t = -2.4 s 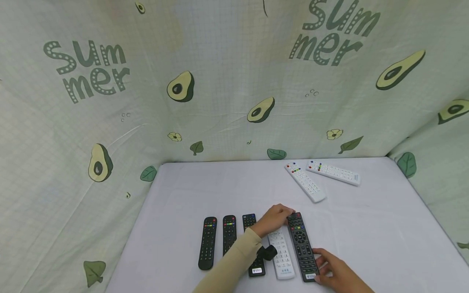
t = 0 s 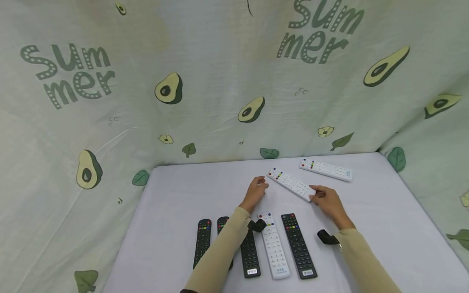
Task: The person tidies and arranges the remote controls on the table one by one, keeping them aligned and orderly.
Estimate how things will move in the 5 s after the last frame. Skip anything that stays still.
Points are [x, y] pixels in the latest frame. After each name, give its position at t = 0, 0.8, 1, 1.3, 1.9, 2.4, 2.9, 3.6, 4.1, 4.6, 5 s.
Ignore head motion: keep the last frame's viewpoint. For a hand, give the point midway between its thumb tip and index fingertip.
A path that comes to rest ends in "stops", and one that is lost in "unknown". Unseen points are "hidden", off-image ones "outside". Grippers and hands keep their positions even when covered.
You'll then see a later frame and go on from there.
white remote control: [292, 185] [288, 191] [288, 193] [292, 197] [311, 213] [320, 229] [323, 239] [324, 245] stops
left hand: [269, 182] [269, 184] [269, 185] [269, 187] [286, 195] [298, 203] [307, 208] [317, 214] [319, 218] [312, 210] [300, 200]
right hand: [315, 194] [312, 197] [312, 198] [319, 203] [338, 226] [344, 249] [343, 263] [341, 269] [343, 272] [352, 227] [361, 193]

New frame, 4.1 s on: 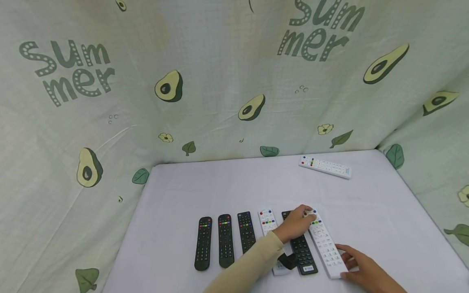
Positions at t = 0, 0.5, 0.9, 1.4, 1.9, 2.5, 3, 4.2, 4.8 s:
white remote control: [325, 167] [325, 167] [325, 167] [325, 167] [325, 167] [318, 172] [313, 177] [320, 197] [336, 217]
left hand: [319, 215] [313, 207] [300, 197] [290, 191] [286, 182] [289, 176] [290, 177] [293, 187] [312, 197]
right hand: [343, 267] [352, 223] [360, 190] [357, 171] [354, 170] [347, 173] [340, 176] [352, 207] [362, 235]

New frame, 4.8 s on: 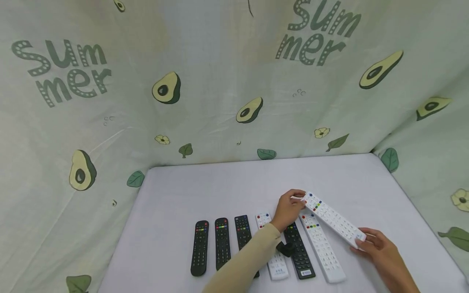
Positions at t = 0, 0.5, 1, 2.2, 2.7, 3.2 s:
white remote control: [333, 220] [337, 230] [343, 238] stops
left hand: [309, 200] [317, 201] [327, 205] [336, 211] [306, 202] [260, 197]
right hand: [359, 238] [359, 253] [363, 261] [364, 265] [363, 241] [359, 219]

